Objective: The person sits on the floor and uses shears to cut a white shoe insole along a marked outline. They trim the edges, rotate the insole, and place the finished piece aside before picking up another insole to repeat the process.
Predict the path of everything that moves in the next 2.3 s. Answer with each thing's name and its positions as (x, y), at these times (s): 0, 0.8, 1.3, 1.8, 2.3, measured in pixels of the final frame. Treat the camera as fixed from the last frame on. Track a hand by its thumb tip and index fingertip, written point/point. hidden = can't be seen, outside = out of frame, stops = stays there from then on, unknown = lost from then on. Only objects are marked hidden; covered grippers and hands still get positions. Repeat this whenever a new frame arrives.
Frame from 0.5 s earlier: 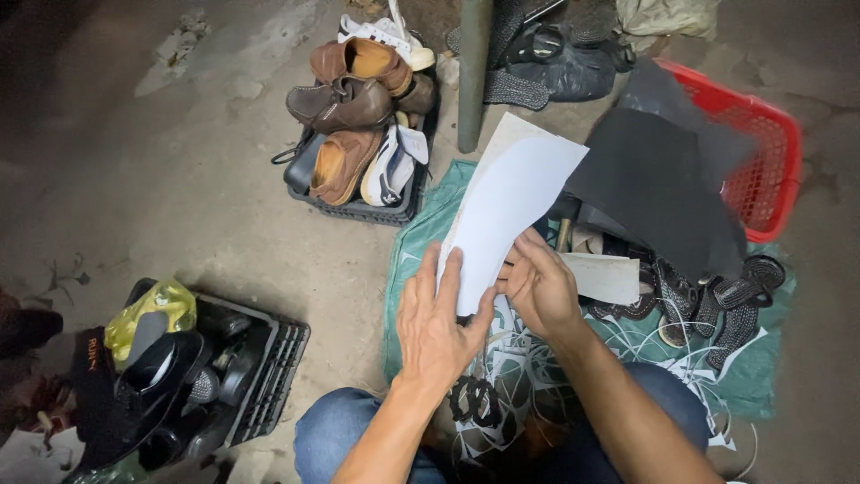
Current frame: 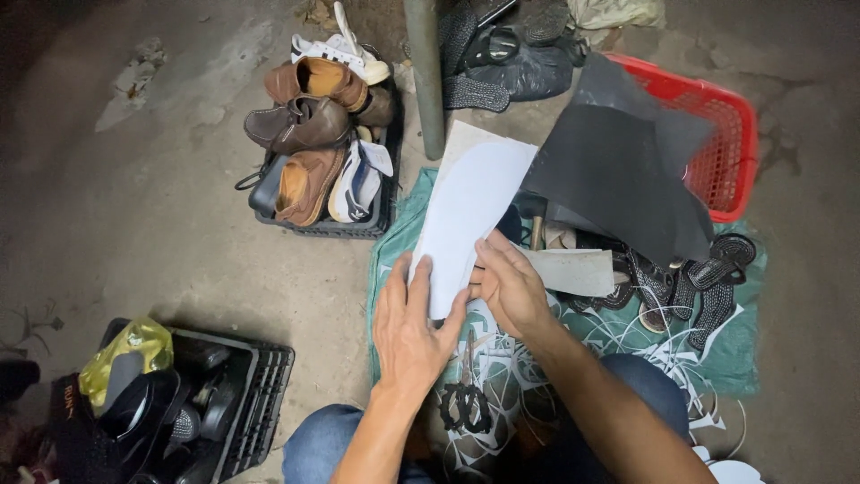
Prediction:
white insole pattern with backing sheet: (469, 211) (486, 196) (480, 199) (476, 209) (472, 213)
left hand: (462, 293)/(427, 260) (445, 302)/(433, 265) (445, 304)/(431, 267) (451, 315)/(435, 277) (449, 315)/(433, 280)
right hand: (482, 244)/(465, 219) (503, 231)/(484, 206) (499, 232)/(479, 210) (498, 235)/(477, 218) (492, 236)/(471, 221)

